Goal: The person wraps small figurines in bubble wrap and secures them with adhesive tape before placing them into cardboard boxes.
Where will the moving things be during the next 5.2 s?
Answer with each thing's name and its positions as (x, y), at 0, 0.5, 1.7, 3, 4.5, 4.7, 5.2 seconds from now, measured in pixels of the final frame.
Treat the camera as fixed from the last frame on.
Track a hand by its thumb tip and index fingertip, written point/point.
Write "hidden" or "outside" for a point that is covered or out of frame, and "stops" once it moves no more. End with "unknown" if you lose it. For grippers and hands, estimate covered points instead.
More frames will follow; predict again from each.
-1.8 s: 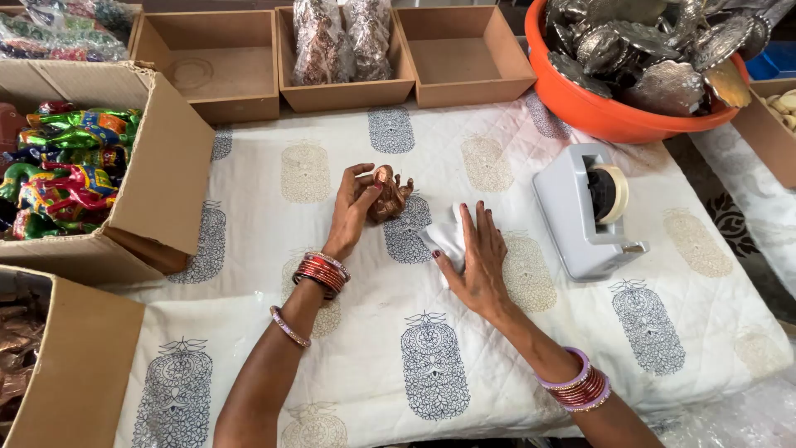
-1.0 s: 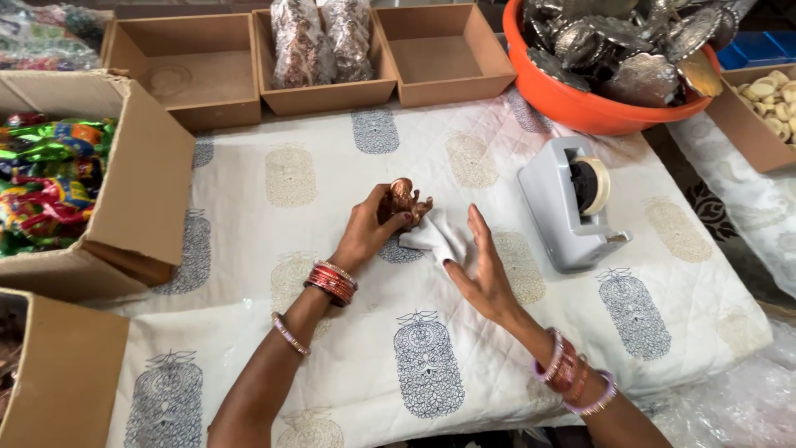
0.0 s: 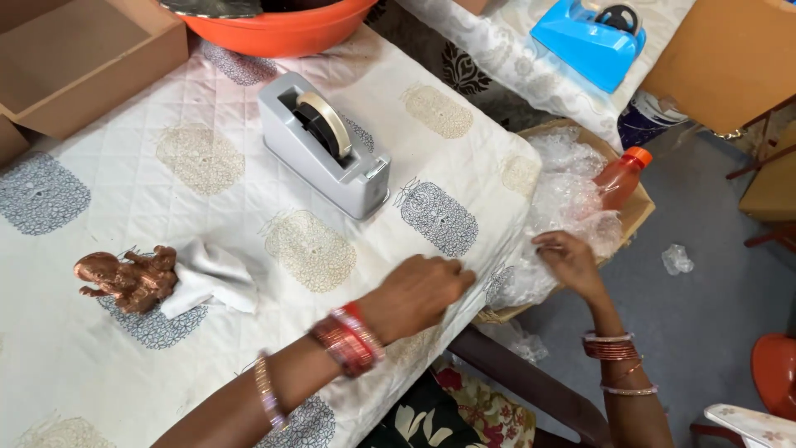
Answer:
clear bubble wrap sheet: hidden (576, 226) (571, 225) (574, 223) (583, 189) (560, 191) (526, 194)
left hand: (436, 289)/(454, 288) (507, 262)/(511, 230) (533, 277)/(535, 268) (566, 278)/(564, 246) (595, 263)/(553, 192) (554, 229)/(524, 179) (498, 182)/(512, 185)
right hand: (539, 252)/(535, 244) (615, 215)/(640, 182) (583, 276)/(565, 264) (550, 288)/(544, 276) (610, 155)/(608, 152) (609, 169)/(587, 155) (563, 226)/(558, 184)

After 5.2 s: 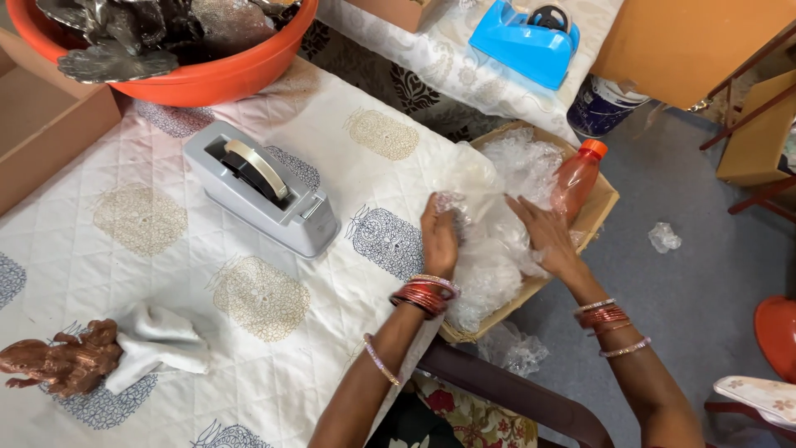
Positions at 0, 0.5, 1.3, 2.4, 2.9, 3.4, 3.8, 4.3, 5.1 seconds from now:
clear bubble wrap sheet: (473, 212) (402, 263) (140, 354) outside outside outside outside outside outside
left hand: (444, 204)/(459, 204) (361, 225)/(393, 217) (14, 355)/(5, 351) outside outside outside outside outside outside/(41, 447)
right hand: (522, 234)/(510, 194) (553, 223)/(530, 195) (153, 259)/(156, 239) outside outside (8, 390)/outside (11, 428)/outside outside/(5, 443) (40, 430)/(19, 436)

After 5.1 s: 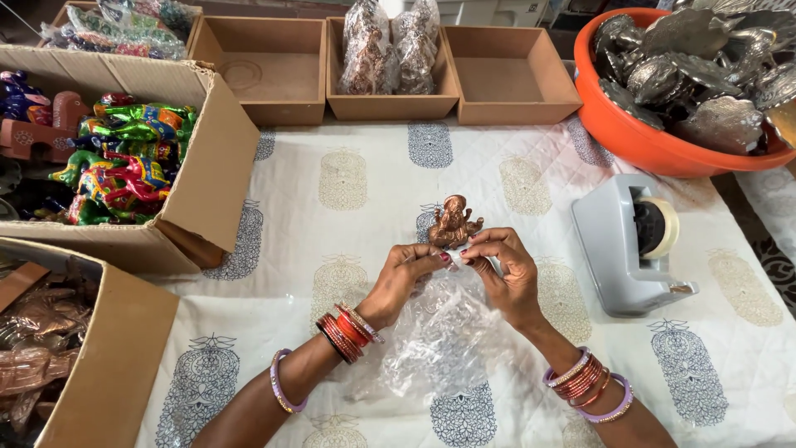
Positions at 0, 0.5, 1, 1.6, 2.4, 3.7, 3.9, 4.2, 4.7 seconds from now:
clear bubble wrap sheet: (442, 333) (442, 319) (438, 361) (447, 376) (451, 376) (456, 362) (454, 363) (447, 368) (442, 372)
left hand: (442, 260)/(451, 267) (421, 248)/(433, 250) (447, 295)/(459, 292) (462, 319)/(459, 295) (461, 316)/(447, 278) (448, 286)/(445, 281) (465, 316)/(456, 295) (460, 314)/(465, 305) (463, 321)/(461, 317)
right hand: (467, 261)/(467, 255) (482, 261)/(475, 259) (722, 390)/(713, 377) (680, 422)/(703, 367) (466, 316)/(458, 288) (489, 295)/(482, 285) (487, 295)/(479, 281) (476, 309)/(463, 292) (478, 295)/(469, 290)

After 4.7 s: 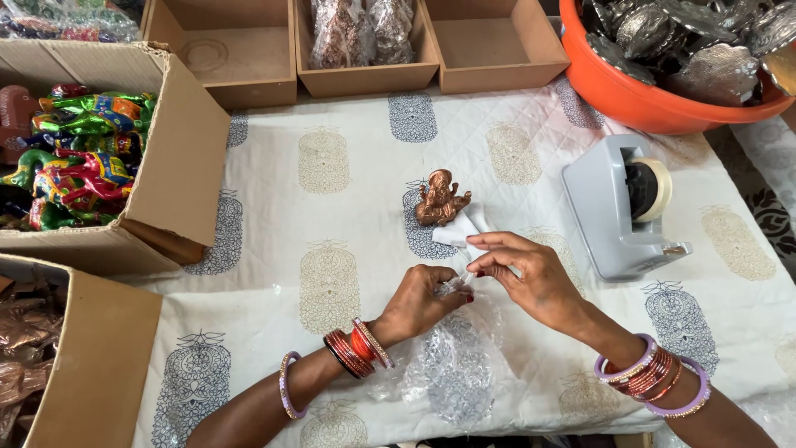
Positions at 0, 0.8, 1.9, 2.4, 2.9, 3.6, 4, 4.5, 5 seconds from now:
clear bubble wrap sheet: (450, 351) (477, 370) (468, 349) (468, 335) (467, 311) (445, 273) (417, 303) (417, 290) (431, 298)
left hand: (468, 299)/(465, 294) (479, 305)/(475, 308) (467, 281)/(475, 281) (451, 250)/(464, 247) (449, 237)/(453, 227) (380, 244)/(381, 216) (451, 259)/(422, 213) (426, 249)/(402, 221) (409, 214)/(408, 223)
right hand: (483, 272)/(474, 267) (491, 252)/(479, 253) (678, 403)/(687, 395) (736, 391)/(717, 386) (487, 312)/(475, 294) (514, 197)/(503, 183) (446, 223)/(442, 195) (459, 239)/(454, 229) (478, 212)/(465, 219)

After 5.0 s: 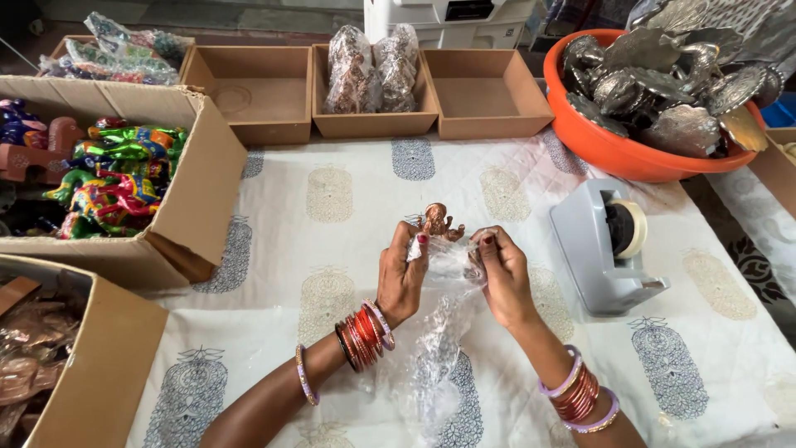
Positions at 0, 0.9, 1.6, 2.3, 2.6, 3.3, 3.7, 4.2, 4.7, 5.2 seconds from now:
clear bubble wrap sheet: (442, 317) (438, 300) (429, 335) (424, 341) (421, 349) (427, 371) (432, 367) (457, 363) (450, 361) (486, 344)
left hand: (423, 238)/(422, 246) (433, 242)/(393, 214) (444, 250)/(448, 250) (460, 276)/(455, 269) (463, 282)/(461, 262) (475, 301)/(477, 290) (479, 304)/(483, 295) (483, 306)/(487, 299) (461, 290)/(466, 296) (451, 262)/(454, 272)
right hand: (485, 238)/(473, 246) (508, 235)/(495, 242) (479, 256)/(473, 240) (473, 261)/(471, 252) (467, 264)/(468, 257) (537, 235)/(540, 230) (643, 330)/(640, 320) (685, 422)/(700, 412) (671, 443)/(694, 417) (550, 354)/(563, 308)

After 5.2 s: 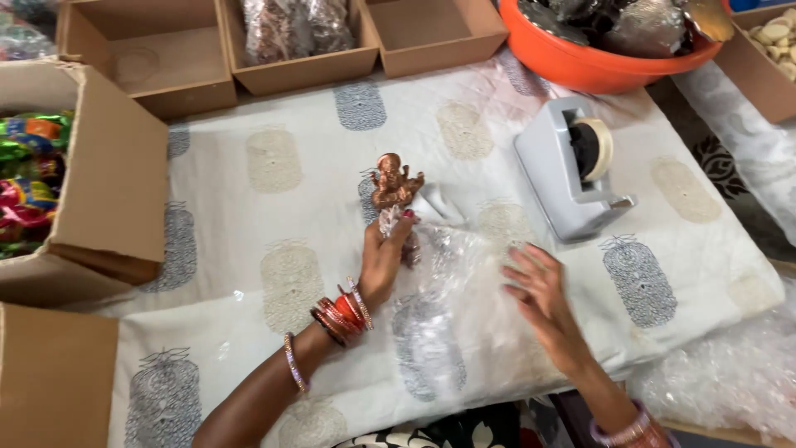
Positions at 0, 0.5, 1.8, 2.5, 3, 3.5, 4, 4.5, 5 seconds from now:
clear bubble wrap sheet: (454, 296) (418, 247) (372, 194) (344, 171) (360, 187) (376, 162) (377, 195) (374, 198) (415, 186)
left hand: (406, 218)/(413, 227) (364, 185)/(366, 174) (356, 189)/(356, 178) (304, 170)/(290, 128) (258, 141)/(281, 133) (314, 123)/(328, 123) (307, 162)/(334, 167) (316, 149)/(314, 153) (333, 189)/(352, 125)
right hand: (516, 299)/(528, 248) (451, 219)/(449, 200) (401, 152)/(407, 153) (398, 138)/(379, 142) (405, 152)/(391, 150) (422, 172)/(433, 119) (429, 197)/(434, 138) (406, 197)/(407, 154) (445, 172)/(438, 152)

